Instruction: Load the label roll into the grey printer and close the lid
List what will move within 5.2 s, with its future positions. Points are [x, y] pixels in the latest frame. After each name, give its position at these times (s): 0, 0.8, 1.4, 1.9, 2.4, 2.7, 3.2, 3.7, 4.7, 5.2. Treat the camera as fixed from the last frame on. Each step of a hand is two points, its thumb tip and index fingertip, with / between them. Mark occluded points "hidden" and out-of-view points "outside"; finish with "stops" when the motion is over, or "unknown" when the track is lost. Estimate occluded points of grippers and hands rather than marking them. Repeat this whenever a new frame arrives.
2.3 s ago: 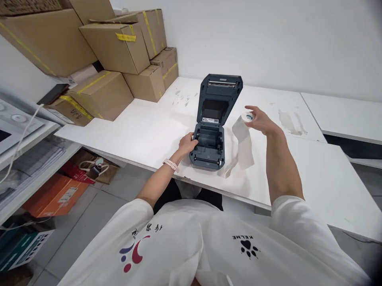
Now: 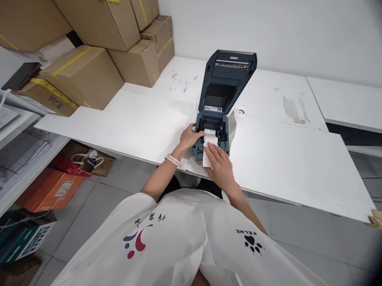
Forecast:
grey label printer with hinged lid: [215, 114] [215, 113] [213, 133] [213, 133] [213, 133] [214, 133] [216, 131] [215, 113] stops
small narrow white label roll: [210, 133] [210, 133] [210, 133] [210, 133] [210, 133] [210, 133] [210, 133] [210, 133] [246, 136] [256, 138]
left hand: [204, 132]/[198, 125] [208, 157]/[194, 137] [203, 140]/[195, 130] [205, 147]/[199, 139] [214, 162]/[210, 171] [213, 163]/[209, 172] [186, 144]/[188, 144] [203, 133]/[200, 124] [198, 133]/[199, 122] [198, 133]/[199, 123]
right hand: [209, 163]/[207, 144] [269, 48]/[246, 52] [224, 143]/[235, 127] [222, 144]/[225, 132] [221, 143]/[230, 129] [214, 139]/[233, 121] [247, 138]/[240, 124] [227, 102]/[249, 78] [236, 132]/[231, 135] [253, 134]/[255, 130]

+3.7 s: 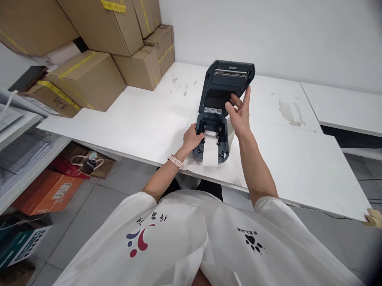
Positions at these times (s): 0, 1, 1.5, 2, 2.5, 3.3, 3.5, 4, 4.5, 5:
large wide white label roll: [239, 116] [239, 116] [239, 116] [239, 116] [249, 114] [209, 130] stops
small narrow white label roll: [210, 133] [245, 136] [255, 139] [254, 143] stops
left hand: [203, 134]/[200, 125] [199, 134]/[200, 124] [198, 134]/[200, 124] [198, 134]/[199, 124] [198, 134]/[199, 125] [197, 134]/[200, 125] [197, 134]/[201, 125] [200, 132]/[199, 123] [200, 131]/[199, 123] [208, 152]/[194, 136]
right hand: [227, 103]/[246, 82] [236, 132]/[230, 135] [251, 135]/[253, 131] [250, 131]/[255, 121] [239, 113]/[238, 111] [207, 139]/[205, 128] [206, 137]/[202, 124] [208, 152]/[201, 143] [205, 152]/[199, 143] unknown

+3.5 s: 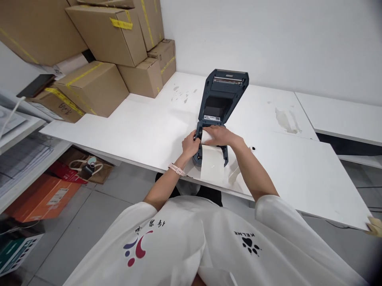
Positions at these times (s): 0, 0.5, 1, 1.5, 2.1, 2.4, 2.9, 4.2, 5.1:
grey label printer with hinged lid: [215, 120] [215, 120] [215, 120] [214, 121] [213, 139] [212, 142] [212, 141] [215, 138] [214, 120]
left hand: [197, 140]/[200, 131] [200, 138]/[198, 129] [200, 137]/[198, 129] [208, 158]/[194, 142] [205, 143]/[196, 133] [205, 147]/[193, 138] [203, 169]/[199, 175] [191, 142]/[197, 135] [199, 140]/[197, 134]
right hand: [205, 142]/[202, 130] [208, 157]/[200, 148] [205, 157]/[199, 148] unknown

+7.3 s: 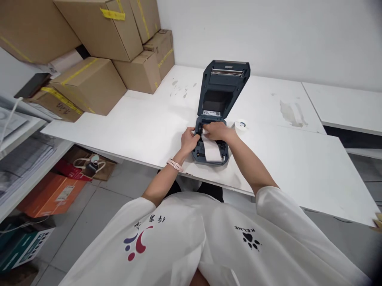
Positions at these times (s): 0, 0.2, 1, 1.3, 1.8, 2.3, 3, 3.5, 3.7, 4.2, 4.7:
grey label printer with hinged lid: [214, 115] [214, 115] [214, 115] [214, 115] [213, 117] [212, 137] [211, 137] [211, 137] [212, 138] [213, 119] [214, 116]
left hand: [197, 137]/[197, 131] [197, 137]/[196, 131] [202, 134]/[196, 131] [209, 146]/[195, 132] [207, 156]/[194, 138] [201, 145]/[194, 137] [208, 164]/[207, 174] [195, 157]/[194, 169] [182, 149]/[187, 152] [203, 135]/[199, 126] [197, 138]/[200, 126]
right hand: [206, 135]/[204, 132] [206, 137]/[204, 132] [211, 155]/[205, 151] [213, 152]/[209, 150] [268, 72]/[238, 74] [220, 142]/[234, 127] [219, 143]/[229, 133] [212, 141]/[231, 124] [222, 141]/[230, 128] [250, 94]/[242, 86] [212, 124]/[207, 121]

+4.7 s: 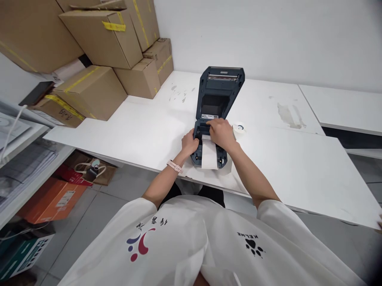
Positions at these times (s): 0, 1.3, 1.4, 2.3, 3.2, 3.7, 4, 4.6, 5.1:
grey label printer with hinged lid: [213, 118] [213, 118] [213, 118] [213, 118] [213, 118] [211, 119] [212, 134] [210, 141] [210, 141]
large wide white label roll: [239, 130] [239, 130] [239, 127] [205, 135] [209, 135] stops
small narrow white label roll: [207, 137] [245, 145] stops
left hand: [196, 141]/[199, 129] [196, 141]/[199, 128] [196, 141]/[199, 129] [195, 140]/[199, 132] [198, 139]/[197, 128] [206, 159]/[192, 143] [185, 145]/[186, 141] [201, 148]/[197, 140] [203, 148]/[199, 141]
right hand: [211, 127]/[206, 124] [242, 138]/[244, 123] [234, 137]/[235, 124] [206, 141]/[203, 130] [200, 163]/[198, 153] unknown

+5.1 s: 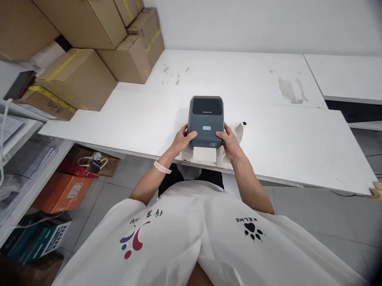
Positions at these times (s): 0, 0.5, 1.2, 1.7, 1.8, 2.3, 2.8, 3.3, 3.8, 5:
grey label printer with hinged lid: [207, 122] [206, 121] [205, 122] [208, 114] [207, 109] [206, 98] stops
large wide white label roll: [204, 116] [204, 116] [204, 116] [204, 116] [204, 116] [204, 116] [204, 114] [243, 93] [235, 102] [235, 102]
small narrow white label roll: [243, 125] [243, 125] [243, 125] [243, 125] [243, 125] [243, 125] [243, 125] [243, 125] [243, 125] [203, 118]
left hand: [198, 129]/[195, 123] [206, 154]/[200, 163] [183, 134]/[184, 128] [181, 120]/[186, 110] [187, 112]/[187, 101] [191, 123]/[191, 108] [192, 124]/[192, 108] [192, 123]/[192, 108] [192, 124]/[192, 108] [195, 122]/[192, 108]
right hand: [216, 131]/[219, 121] [212, 124]/[222, 114] [213, 127]/[224, 116] [233, 116]/[231, 104] [236, 102]/[236, 87] [213, 92]/[214, 81] [204, 125]/[196, 109] [238, 99]/[243, 86] [248, 116]/[251, 105] [203, 135]/[199, 133]

